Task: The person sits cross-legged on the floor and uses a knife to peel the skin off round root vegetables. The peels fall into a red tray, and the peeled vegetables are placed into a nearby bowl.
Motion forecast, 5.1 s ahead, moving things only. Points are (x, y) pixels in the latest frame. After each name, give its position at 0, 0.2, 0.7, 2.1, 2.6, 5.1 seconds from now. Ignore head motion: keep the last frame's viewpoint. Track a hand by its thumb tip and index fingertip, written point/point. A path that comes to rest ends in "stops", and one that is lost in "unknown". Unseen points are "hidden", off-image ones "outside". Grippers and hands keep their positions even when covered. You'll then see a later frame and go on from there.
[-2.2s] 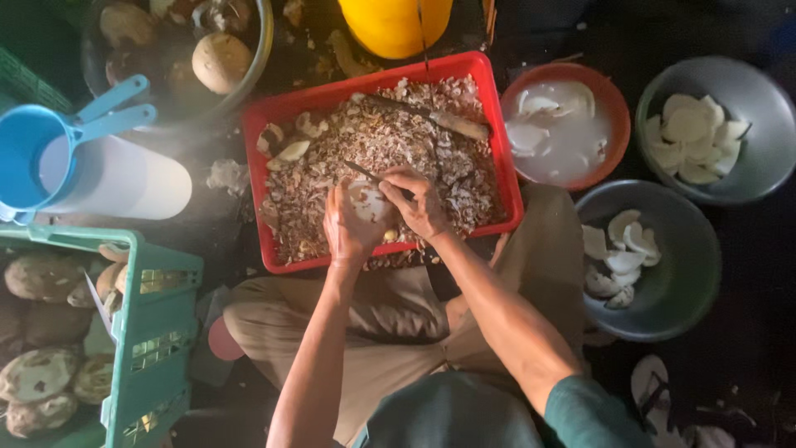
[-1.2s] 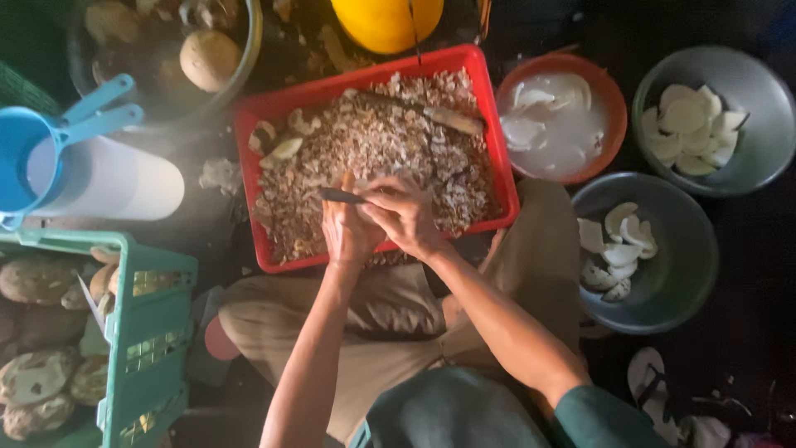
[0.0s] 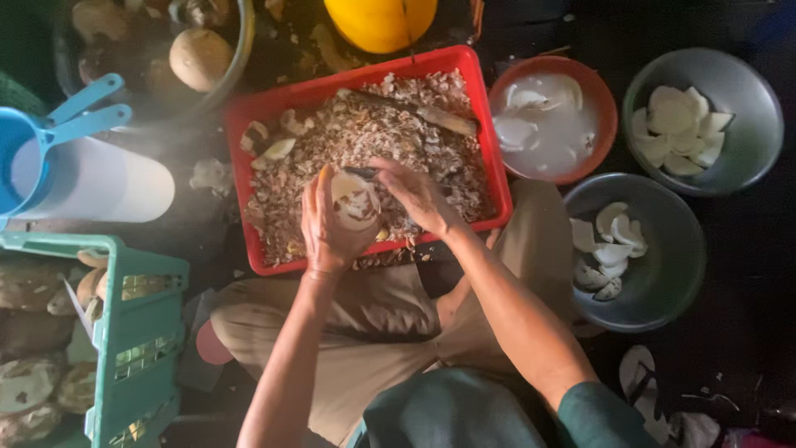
small black peeling knife: (377, 174) hidden hidden (400, 197) stops
white peeled coconut flesh: (354, 203) (372, 204) (373, 204) (442, 192) (500, 206) (523, 122)
left hand: (380, 216)/(327, 166) (395, 235)/(352, 157) (357, 203)/(342, 155) (423, 196)/(420, 166) (389, 186)/(397, 164) (271, 245)/(245, 222)
right hand: (383, 182)/(374, 165) (393, 183)/(371, 159) (384, 218)/(373, 158) (447, 178)/(435, 164) (479, 198)/(465, 189) (500, 175)/(507, 138)

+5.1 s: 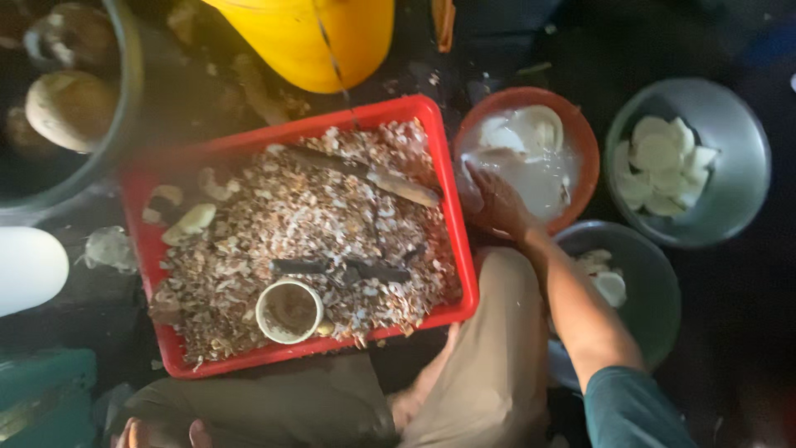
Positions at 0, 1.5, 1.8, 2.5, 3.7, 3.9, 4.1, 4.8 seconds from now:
white peeled coconut flesh: (488, 174) (520, 209) (523, 214) (585, 297) (609, 287) stops
white coconut wedge: hidden hidden hidden hidden (498, 169) (540, 152) (548, 161) hidden
right hand: (465, 211)/(471, 167) (530, 220)/(532, 204) (542, 227)/(537, 211) (571, 298)/(591, 291) (484, 179)/(494, 159) (516, 176)/(520, 157) (526, 184)/(531, 162) (532, 197)/(522, 190)

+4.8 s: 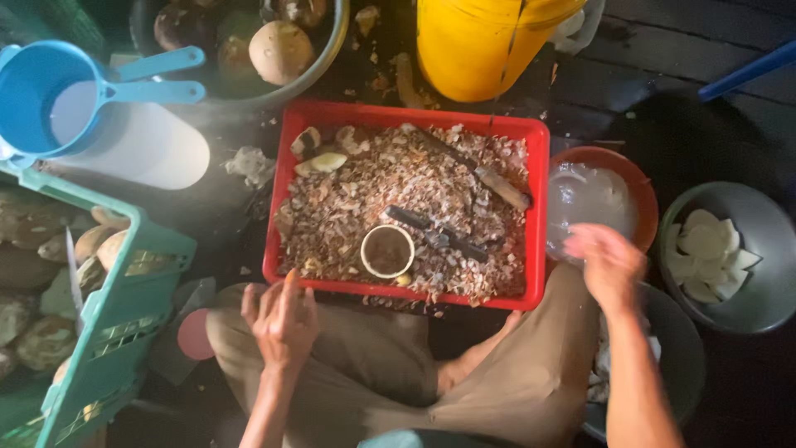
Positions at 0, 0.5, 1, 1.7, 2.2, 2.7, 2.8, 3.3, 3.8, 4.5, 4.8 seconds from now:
small black peeling knife: (437, 234) (437, 234) (437, 234) (437, 234) (437, 234) (437, 234) (437, 234) (469, 228) (472, 226) (447, 214) (422, 233)
mottled brown coconut: hidden hidden hidden hidden (230, 44) (260, 52) (261, 49) (254, 23) (255, 19) (384, 243) (388, 251)
left hand: (307, 290)/(293, 271) (324, 219)/(313, 196) (240, 117)/(217, 81) (242, 81)/(227, 34) (257, 60)/(188, 23) (277, 65)/(227, 47) (272, 63)/(229, 44) (283, 33)/(218, 6) (277, 23)/outside (408, 256)/(362, 219) (405, 285)/(378, 223)
right hand: (587, 236)/(577, 230) (464, 276)/(460, 238) (467, 267)/(457, 231) (470, 254)/(459, 211) (477, 254)/(465, 212) (459, 243)/(458, 207) (457, 245)/(458, 214) (481, 244)/(478, 235) (492, 253)/(485, 250) (467, 242)/(473, 237) (482, 199)/(486, 187)

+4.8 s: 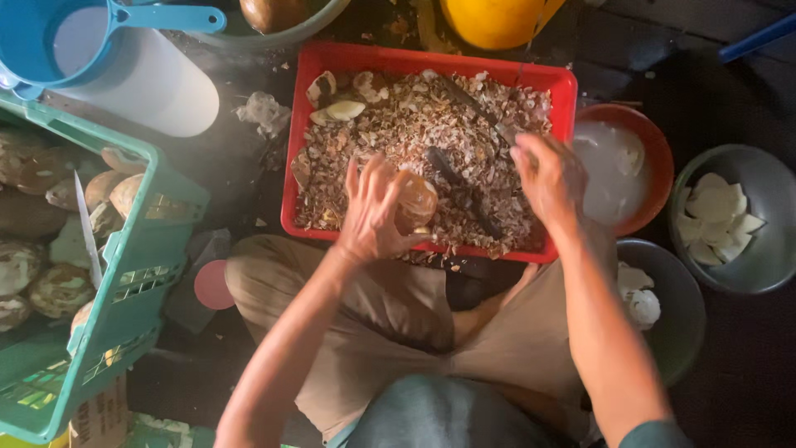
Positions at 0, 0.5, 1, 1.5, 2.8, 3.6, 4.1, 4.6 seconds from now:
large wooden-handled knife: (500, 127) (500, 127) (466, 193) (444, 206) (450, 203) (512, 158) (447, 201) (478, 191)
left hand: (423, 240)/(405, 170) (435, 228)/(394, 166) (430, 216)/(396, 163) (430, 210)/(394, 163) (429, 211)/(401, 167) (431, 208)/(401, 166) (438, 216)/(402, 167) (434, 220)/(392, 156)
right hand: (514, 155)/(519, 144) (504, 145)/(510, 124) (481, 217)/(485, 203) (460, 219)/(468, 206) (469, 213)/(474, 203) (507, 163)/(509, 159) (463, 210)/(470, 198) (499, 203)/(501, 202)

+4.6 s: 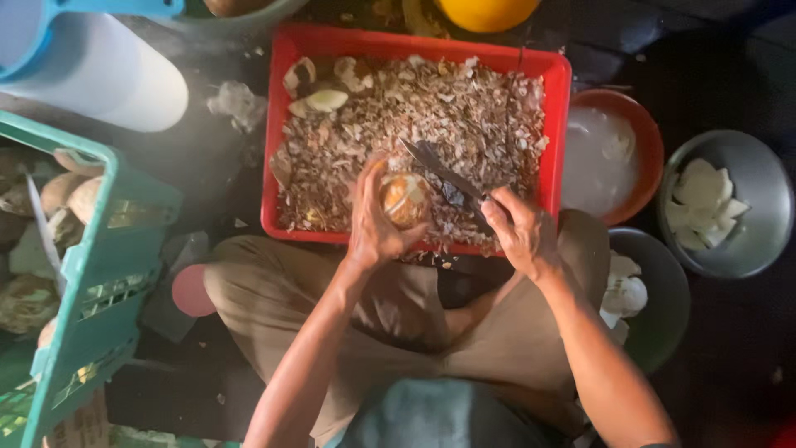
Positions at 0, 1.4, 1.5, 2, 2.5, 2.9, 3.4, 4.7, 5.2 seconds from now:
large wooden-handled knife: (470, 189) (429, 207) (430, 206) (439, 191) (435, 193) (490, 130) (432, 200) (516, 159) (433, 196)
mottled brown coconut: (404, 200) (399, 189) (398, 189) (398, 181) (394, 180) (398, 177) (398, 184) stops
left hand: (425, 221)/(381, 155) (418, 209)/(382, 158) (418, 208)/(383, 160) (417, 204)/(390, 160) (413, 198)/(383, 154) (418, 201)/(388, 158) (412, 201)/(390, 161) (419, 210)/(381, 157) (419, 209)/(385, 163)
right hand: (492, 203)/(493, 201) (444, 218)/(451, 203) (446, 218)/(451, 203) (451, 202)/(460, 185) (446, 205)/(454, 190) (501, 151)/(504, 144) (442, 210)/(450, 195) (516, 168)/(517, 167) (452, 205)/(457, 198)

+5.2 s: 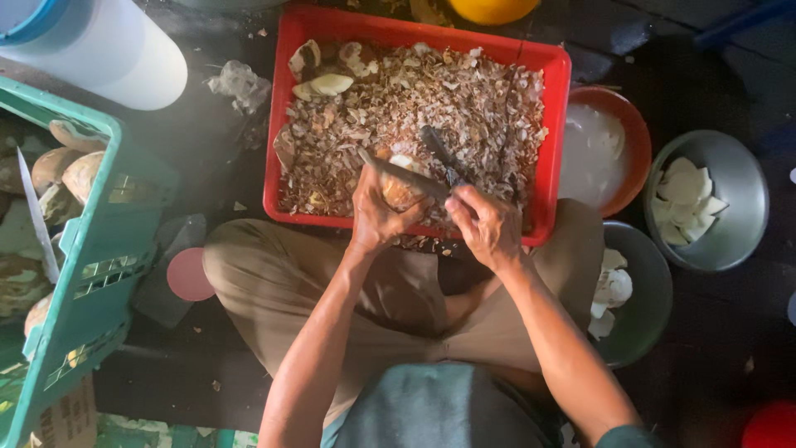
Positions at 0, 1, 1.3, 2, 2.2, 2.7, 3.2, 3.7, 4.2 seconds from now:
large wooden-handled knife: (437, 190) (453, 186) (440, 189) (437, 208) (439, 205) (463, 188) (441, 187) (479, 164) (473, 172)
right hand: (456, 199)/(460, 193) (472, 192)/(478, 185) (459, 200)/(469, 192) (450, 217)/(459, 204) (449, 217)/(458, 201) (475, 199)/(485, 191) (460, 196)/(468, 190) (495, 171)/(498, 170) (480, 186)/(484, 190)

